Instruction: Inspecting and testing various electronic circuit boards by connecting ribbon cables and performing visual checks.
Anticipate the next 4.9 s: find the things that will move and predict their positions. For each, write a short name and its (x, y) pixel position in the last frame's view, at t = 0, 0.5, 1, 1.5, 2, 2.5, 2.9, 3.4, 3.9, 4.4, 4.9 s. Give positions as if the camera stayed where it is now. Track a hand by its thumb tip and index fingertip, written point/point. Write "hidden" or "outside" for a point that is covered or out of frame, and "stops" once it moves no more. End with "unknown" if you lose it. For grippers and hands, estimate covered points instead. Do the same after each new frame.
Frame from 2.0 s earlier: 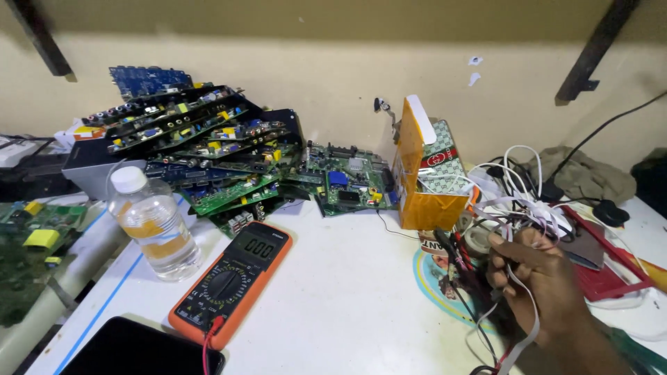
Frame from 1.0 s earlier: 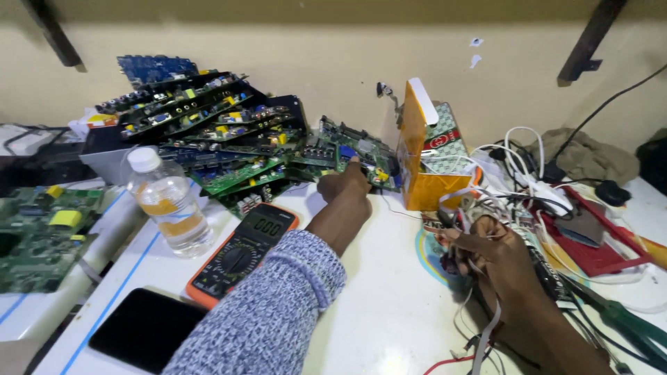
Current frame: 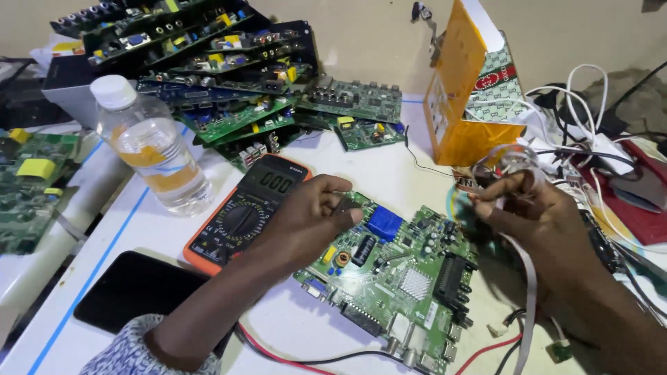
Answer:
green circuit board with blue transformer: (391, 276) (378, 198) (412, 197) (432, 215) (432, 219) (420, 218) (422, 217) (438, 242) (395, 201) (386, 195) (404, 194)
ribbon cable with small button and LED boards: (511, 214) (489, 208) (527, 210) (553, 170) (562, 198) (549, 220) (545, 201) (531, 190) (539, 197) (501, 210) (511, 209)
left hand: (359, 210)/(354, 185) (320, 187)/(318, 160) (338, 184)/(346, 158) (345, 194)/(357, 166) (351, 199)/(357, 175) (370, 214)/(359, 180) (369, 218)/(358, 187) (403, 255)/(392, 238) (364, 214)/(344, 191) (359, 218)/(344, 198) (371, 242)/(328, 180)
right hand: (482, 212)/(484, 200) (467, 215)/(458, 202) (497, 210)/(497, 197) (529, 209)/(523, 191) (531, 201)/(515, 190) (528, 206)/(508, 193) (525, 214)/(507, 195) (515, 196)/(495, 194) (505, 210)/(493, 187) (479, 222)/(476, 214) (493, 215)/(488, 206)

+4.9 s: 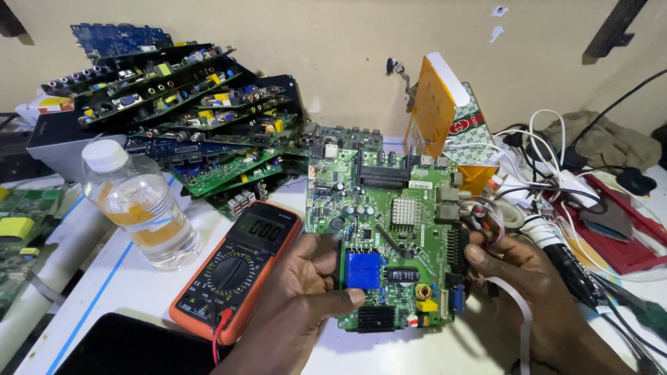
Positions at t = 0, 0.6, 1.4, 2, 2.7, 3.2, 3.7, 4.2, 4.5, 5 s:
green circuit board with blue transformer: (388, 234) (399, 278) (396, 320) (397, 298) (389, 272) (389, 272) (389, 272) (387, 299) stops
ribbon cable with small button and LED boards: (490, 245) (490, 236) (454, 258) (537, 240) (420, 336) (456, 308) (473, 316) (527, 298) (526, 299) (488, 301)
left hand: (358, 287)/(314, 223) (339, 249)/(345, 224) (365, 306)/(331, 287) (381, 293)/(360, 261) (416, 320)/(387, 337) outside/(474, 341) (391, 309)/(406, 289) (341, 277)/(349, 258) (370, 314)/(357, 272) (359, 308)/(351, 282)
right hand: (474, 251)/(468, 241) (469, 235)/(458, 229) (436, 255)/(425, 249) (510, 234)/(483, 252) outside/(445, 351) (474, 274)/(460, 259) (469, 279)/(441, 265) (461, 266)/(460, 254) (470, 256)/(465, 244) (447, 265)/(445, 256)

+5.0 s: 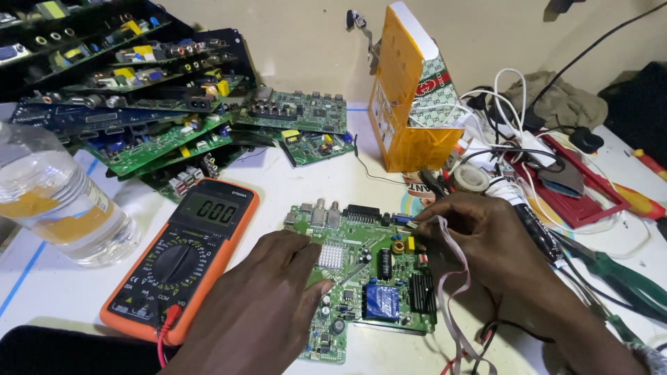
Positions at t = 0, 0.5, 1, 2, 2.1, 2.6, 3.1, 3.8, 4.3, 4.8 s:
green circuit board with blue transformer: (360, 276) (354, 276) (356, 275) (360, 274) (355, 271) (339, 274) (339, 274) (339, 274) (340, 278) (355, 272)
ribbon cable with small button and LED boards: (456, 266) (439, 267) (437, 268) (436, 293) (430, 298) (431, 338) (329, 257) (296, 219) (291, 216) (305, 232)
left hand: (327, 286)/(317, 260) (319, 283)/(315, 261) (319, 281)/(318, 257) (346, 294)/(316, 252) (342, 289)/(311, 247) outside/(416, 308) (358, 267)/(382, 267) (282, 222)/(282, 232) (275, 218)/(262, 246) (290, 237)/(275, 254)
right hand: (415, 233)/(413, 224) (412, 228)/(405, 226) (414, 239)/(403, 231) (451, 251)/(416, 221) (461, 249)/(440, 228) (429, 348)/(414, 339) (393, 251)/(382, 201) (438, 279)/(431, 261) (423, 309)/(414, 262) (417, 325)/(418, 273)

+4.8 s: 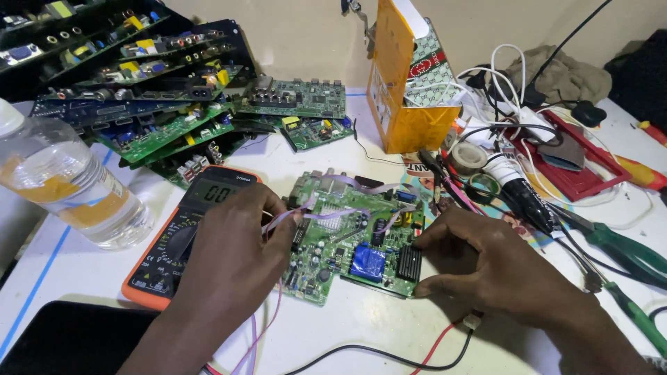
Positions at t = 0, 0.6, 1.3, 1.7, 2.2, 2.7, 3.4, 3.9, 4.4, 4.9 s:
green circuit board with blue transformer: (349, 237) (350, 239) (357, 235) (357, 236) (362, 233) (374, 226) (371, 225) (372, 224) (374, 223) (380, 220)
ribbon cable with small button and LED boards: (307, 211) (319, 219) (321, 219) (323, 217) (316, 219) (327, 214) (327, 215) (330, 215) (331, 211) (337, 210)
red and black power lead with white plug: (469, 323) (469, 323) (471, 325) (479, 285) (480, 287) (481, 282) (485, 280) (484, 285) (485, 280) (488, 285)
left hand: (293, 216)/(280, 232) (299, 224)/(283, 232) (303, 233)/(289, 222) (299, 236)/(285, 204) (301, 235)/(276, 201) (314, 227)/(297, 198) (318, 227)/(297, 189) (319, 226)/(300, 189) (321, 222)/(302, 186) (328, 221)/(311, 185)
right hand: (417, 296)/(417, 248) (433, 250)/(422, 218) (472, 323)/(465, 318) (453, 230)/(446, 220) (440, 230)/(444, 229) (442, 220)/(446, 219) (441, 221)/(445, 220) (442, 221)/(445, 221) stops

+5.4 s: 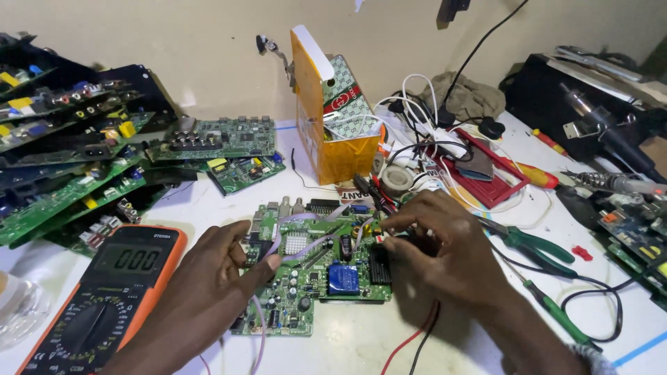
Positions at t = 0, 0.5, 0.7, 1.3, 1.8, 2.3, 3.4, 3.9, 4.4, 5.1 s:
green circuit board with blue transformer: (315, 262) (329, 262) (330, 283) stops
ribbon cable with small button and LED boards: (283, 250) (281, 246) (283, 251) (384, 240) (362, 243) (365, 235) (382, 242) (349, 235) (318, 214) (328, 210)
left hand: (272, 255)/(251, 224) (269, 252)/(243, 226) (260, 239)/(251, 230) (399, 326)/(384, 228) (373, 285)/(344, 211) (371, 283)/(346, 218) (378, 262)/(391, 240) (345, 247)/(357, 230) (316, 232)/(300, 185) (313, 244)/(288, 191)
right hand: (383, 249)/(380, 232) (300, 332)/(285, 330) (274, 348)/(269, 355) (372, 223)/(366, 227) (368, 236)/(359, 234) (385, 212)/(362, 204) (372, 269)/(340, 231) (354, 264)/(349, 222) (364, 196)/(366, 174) (389, 187)/(380, 153)

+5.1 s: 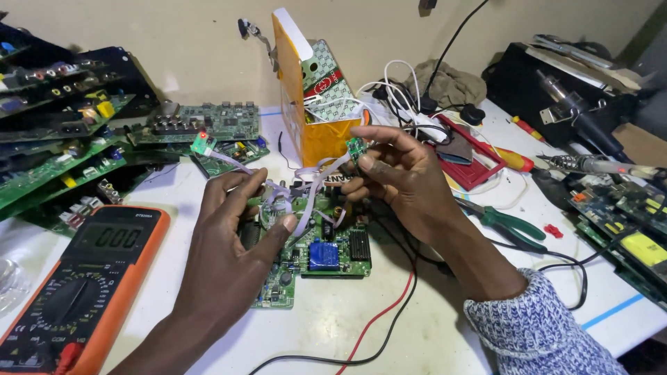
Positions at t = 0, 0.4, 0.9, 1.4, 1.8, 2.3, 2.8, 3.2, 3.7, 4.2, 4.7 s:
ribbon cable with small button and LED boards: (304, 185) (296, 187) (295, 186) (291, 196) (277, 182) (284, 210) (284, 213) (277, 212) stops
left hand: (289, 216)/(266, 168) (280, 210)/(263, 168) (277, 209)/(262, 169) (241, 175)/(205, 145) (131, 109)/(127, 66) (194, 148)/(166, 109) (201, 154)/(208, 147) (196, 153)/(211, 143) (190, 150)/(204, 143) (187, 148)/(201, 143) (188, 150)/(197, 153)
right hand: (362, 162)/(355, 131) (358, 177)/(347, 132) (356, 178)/(352, 140) (358, 177)/(359, 137) (358, 169)/(364, 131) (358, 169)/(358, 131) (363, 170)/(362, 156) (352, 178)/(350, 160) (354, 180)/(356, 168) (348, 181)/(340, 164) (352, 181)/(354, 169)

